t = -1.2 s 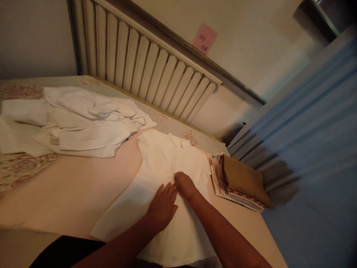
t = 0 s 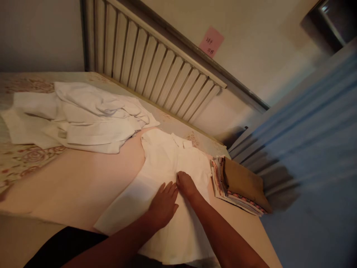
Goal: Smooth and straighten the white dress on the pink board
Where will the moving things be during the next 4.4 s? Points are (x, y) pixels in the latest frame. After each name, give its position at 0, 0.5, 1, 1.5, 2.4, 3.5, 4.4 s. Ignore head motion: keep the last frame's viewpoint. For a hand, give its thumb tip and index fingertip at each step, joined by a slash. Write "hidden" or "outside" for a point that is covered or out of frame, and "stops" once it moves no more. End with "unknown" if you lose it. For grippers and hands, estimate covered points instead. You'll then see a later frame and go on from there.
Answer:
left hand: (179, 204)/(179, 189) (178, 204)/(179, 189) (178, 204)/(179, 189) (178, 202)/(178, 189) (167, 186)/(172, 183) (168, 187)/(172, 186) (169, 188)/(173, 189)
right hand: (179, 178)/(177, 179) (181, 179)/(178, 178) (180, 179)/(177, 178) (182, 183)/(176, 177) (182, 187)/(182, 183) (178, 191)/(181, 193) (177, 196)/(181, 195)

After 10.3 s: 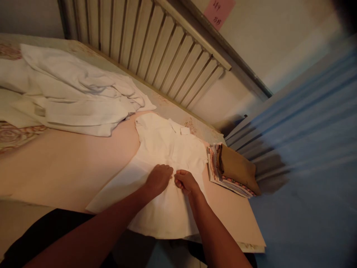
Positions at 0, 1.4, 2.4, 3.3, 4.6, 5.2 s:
right hand: (175, 177)/(179, 177) (176, 175)/(180, 177) (174, 176)/(176, 179) (176, 177)/(179, 178) (175, 175)/(171, 174) (175, 176)/(171, 176)

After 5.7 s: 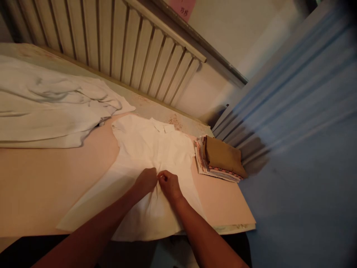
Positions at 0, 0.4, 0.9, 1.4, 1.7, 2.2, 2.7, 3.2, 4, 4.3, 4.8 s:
right hand: (162, 178)/(158, 177) (162, 178)/(158, 178) (164, 178)/(159, 175) (171, 180)/(167, 177) (168, 180)/(162, 175) (164, 189)/(157, 184) (159, 177)/(156, 178) (161, 176)/(157, 177) (161, 176)/(156, 177) (160, 179)/(156, 178) (159, 179)/(157, 180)

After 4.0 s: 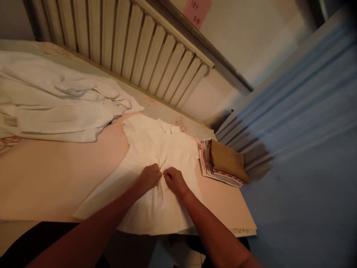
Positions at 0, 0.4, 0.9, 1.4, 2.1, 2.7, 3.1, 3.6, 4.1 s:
left hand: (159, 173)/(159, 174) (159, 173)/(159, 174) (158, 173)/(159, 175) (159, 170)/(160, 175) (166, 188)/(169, 183) (168, 202)/(170, 186) (166, 209)/(171, 192) (166, 210)/(172, 194) (164, 210)/(173, 194)
right hand: (167, 175)/(163, 175) (166, 177)/(162, 176) (165, 177)/(164, 178) (170, 175)/(167, 177) (171, 178)/(168, 169) stops

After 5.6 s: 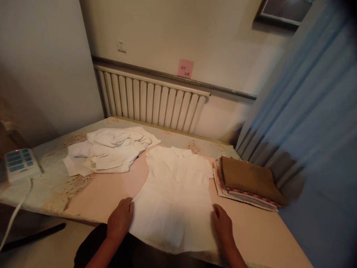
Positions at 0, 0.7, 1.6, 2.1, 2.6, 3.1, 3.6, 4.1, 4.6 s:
white collared dress: (175, 201) (176, 203) (177, 196) (175, 194) (175, 192) (174, 193) (175, 194) (176, 199) (171, 198)
left hand: (132, 202)/(133, 203) (122, 222)/(128, 215) (164, 200)/(165, 190) stops
right hand: (215, 212)/(212, 205) (227, 227)/(221, 219) (206, 199)/(204, 193) unknown

